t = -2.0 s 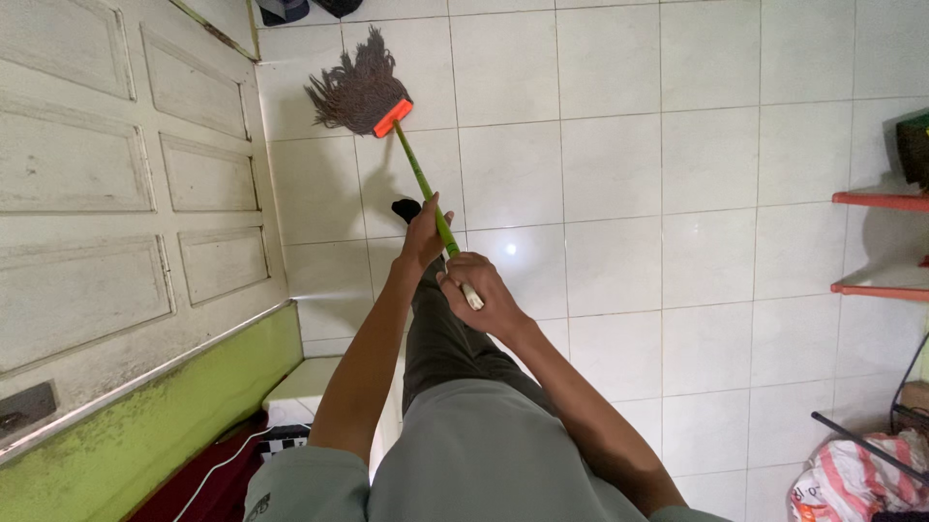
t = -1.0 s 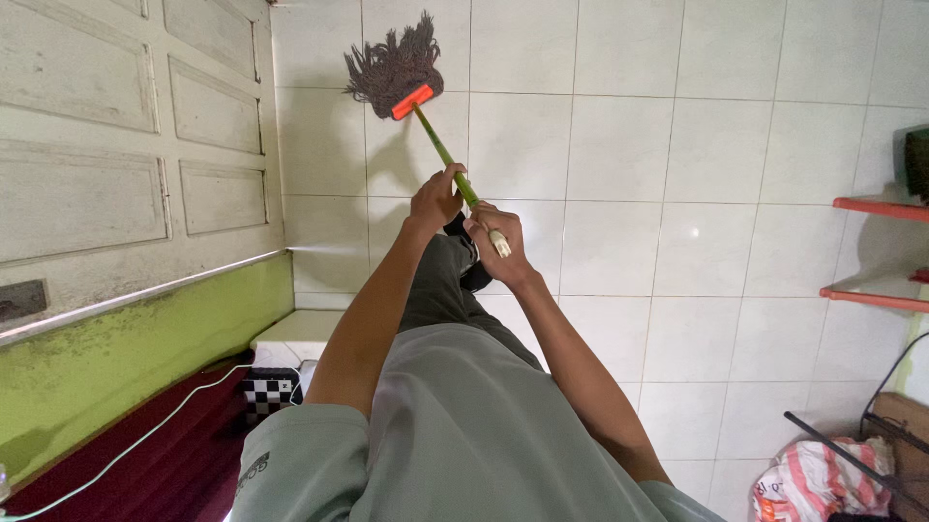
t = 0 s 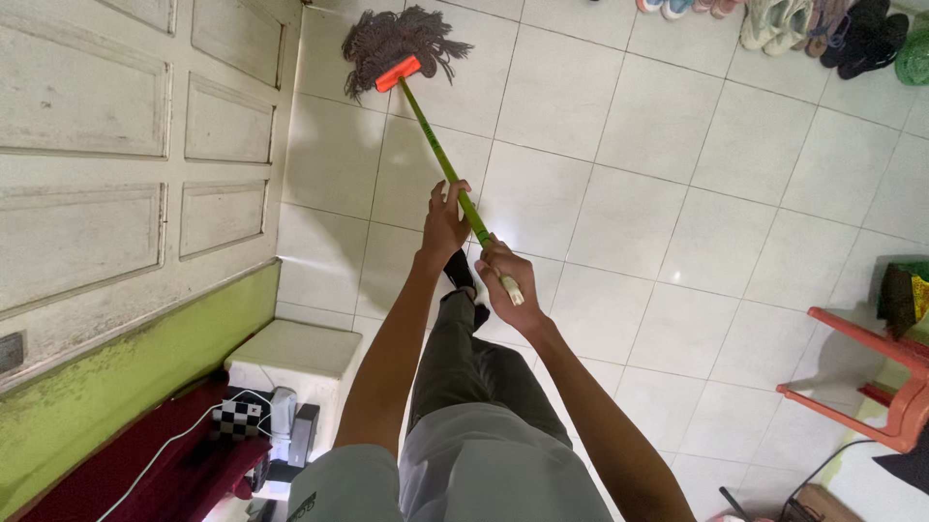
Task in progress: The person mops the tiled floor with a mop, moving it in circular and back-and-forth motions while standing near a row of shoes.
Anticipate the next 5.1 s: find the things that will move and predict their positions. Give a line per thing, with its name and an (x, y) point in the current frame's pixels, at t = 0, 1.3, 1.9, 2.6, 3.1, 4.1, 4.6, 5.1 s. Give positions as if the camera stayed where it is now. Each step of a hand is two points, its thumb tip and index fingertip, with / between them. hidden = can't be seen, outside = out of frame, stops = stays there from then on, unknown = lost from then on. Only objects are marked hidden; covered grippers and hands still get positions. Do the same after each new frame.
string mop with green handle and orange clamp: (424, 123) (460, 217) (398, 172) (346, 125) (370, 172) (524, 313) (595, 361) (615, 434)
left hand: (471, 212)/(466, 187) (530, 275)/(519, 257) (464, 214)/(446, 202) (415, 169)/(401, 160) (438, 214)/(425, 204) (532, 350)/(518, 294) (558, 380)/(569, 328) (555, 454)/(565, 422)
right hand: (481, 264)/(495, 280) (567, 331)/(587, 346) (477, 269)/(492, 285) (411, 224)/(433, 232) (430, 285)/(447, 298) (536, 439)/(552, 458) (583, 483)/(589, 501) (539, 466)/(549, 479)

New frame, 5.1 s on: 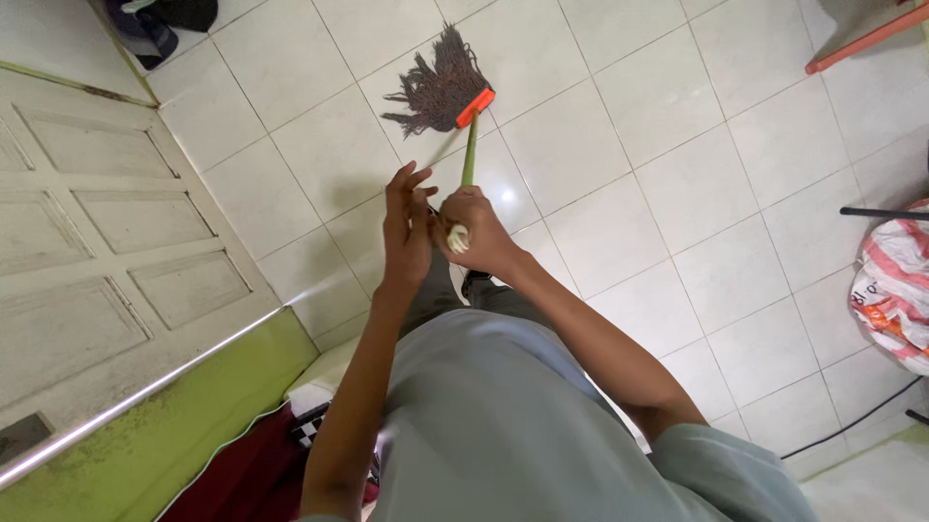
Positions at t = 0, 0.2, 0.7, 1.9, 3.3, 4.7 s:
string mop with green handle and orange clamp: (472, 141) (463, 153) (443, 159) (480, 50) (523, 28) (590, 20)
left hand: (418, 192)/(414, 164) (437, 246)/(449, 231) (429, 254)/(433, 248) (467, 196)/(467, 191) (522, 143)/(512, 146) (545, 92)/(522, 119)
right hand: (440, 226)/(455, 230) (417, 245)/(423, 236) (396, 235)/(418, 242) (441, 145)/(455, 155) (483, 85)/(494, 106) (528, 73)/(532, 91)

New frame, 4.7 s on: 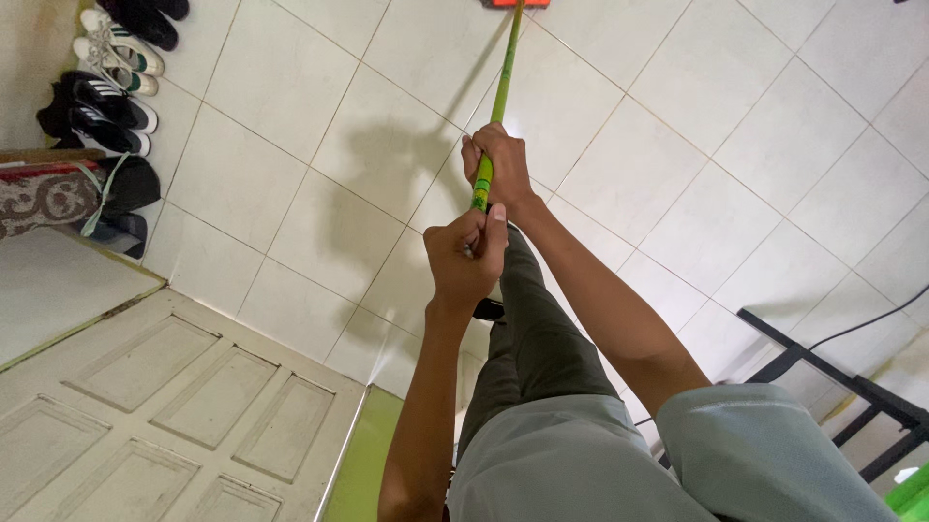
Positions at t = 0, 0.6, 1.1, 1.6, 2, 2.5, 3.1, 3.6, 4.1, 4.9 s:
string mop with green handle and orange clamp: (507, 73) (558, 65) outside outside (652, 31) (646, 178) (637, 265) (669, 252) (719, 176) (736, 219)
left hand: (501, 209)/(491, 249) (587, 195)/(555, 227) (625, 71)/(589, 102) (670, 64)/(635, 94) (644, 181)/(612, 212) (646, 327)/(623, 346) (661, 414)/(621, 431) (715, 390)/(680, 407) (802, 316)/(768, 335) (790, 385)/(761, 406)
right hand: (468, 140)/(482, 158) (515, 123)/(526, 144) (556, 23)/(566, 42) (584, 22)/(595, 37) (574, 127)/(585, 136) (566, 239)/(578, 246) (565, 298)/(580, 304) (600, 280)/(608, 283) (655, 222)/(667, 217) (660, 278)/(668, 288)

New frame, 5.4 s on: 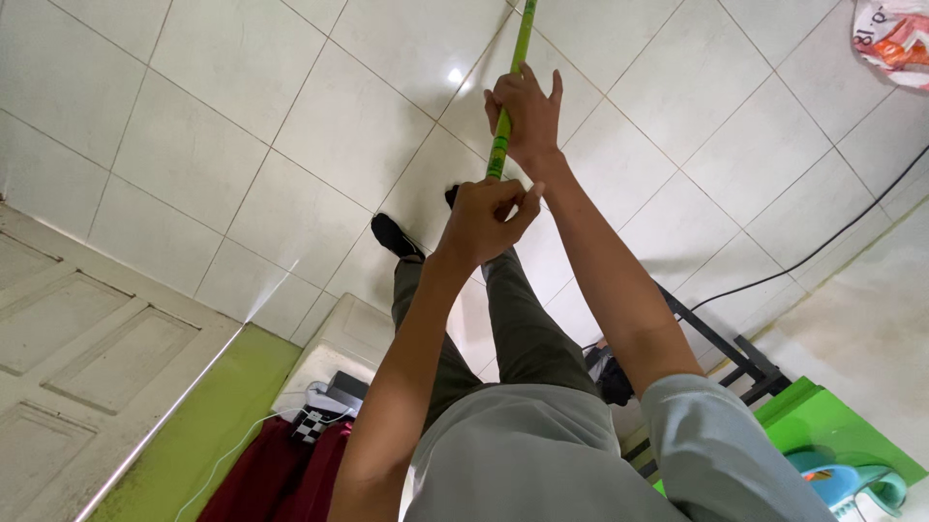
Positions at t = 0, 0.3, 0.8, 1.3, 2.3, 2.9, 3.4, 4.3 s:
string mop with green handle and orange clamp: (520, 51) (545, 60) (575, 109) (593, 110) (498, 116) (383, 198) (312, 254) (297, 362)
left hand: (542, 193)/(511, 220) (583, 213)/(553, 232) (589, 306)/(558, 317) (595, 268)/(572, 279) (499, 263)/(479, 290) (385, 348)/(390, 371) (340, 389)/(356, 406) (375, 445)/(376, 451)
right hand: (492, 99)/(498, 115) (519, 107)/(523, 118) (519, 187)/(523, 191) (543, 170)/(541, 171) (445, 163)/(460, 171) (362, 243)/(382, 246) (333, 295)/(362, 289) (337, 393)/(357, 383)

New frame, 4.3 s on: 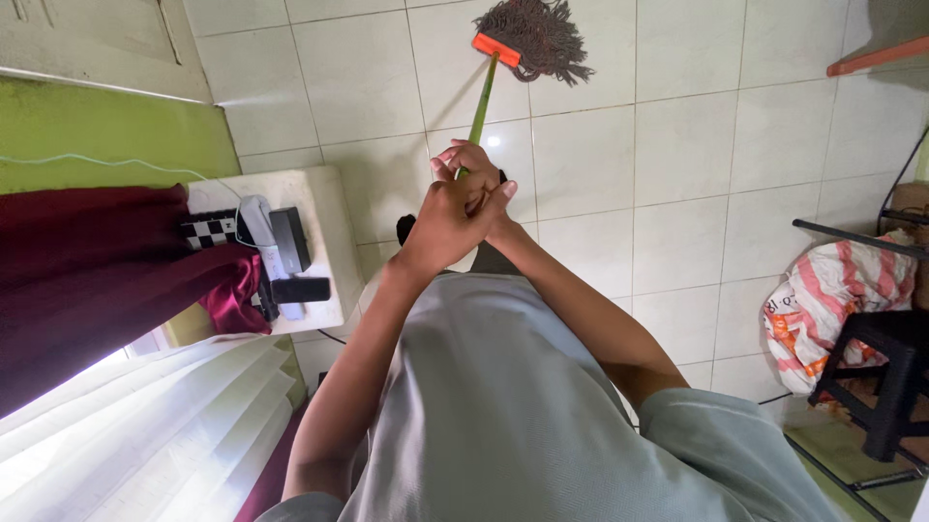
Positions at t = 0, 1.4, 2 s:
string mop with green handle and orange clamp: (485, 94) (342, 195) (347, 186)
left hand: (507, 192)/(485, 205) (318, 277)/(307, 295) (322, 285)/(319, 294)
right hand: (431, 166)/(451, 174) (336, 281)/(346, 281) (342, 281)/(350, 282)

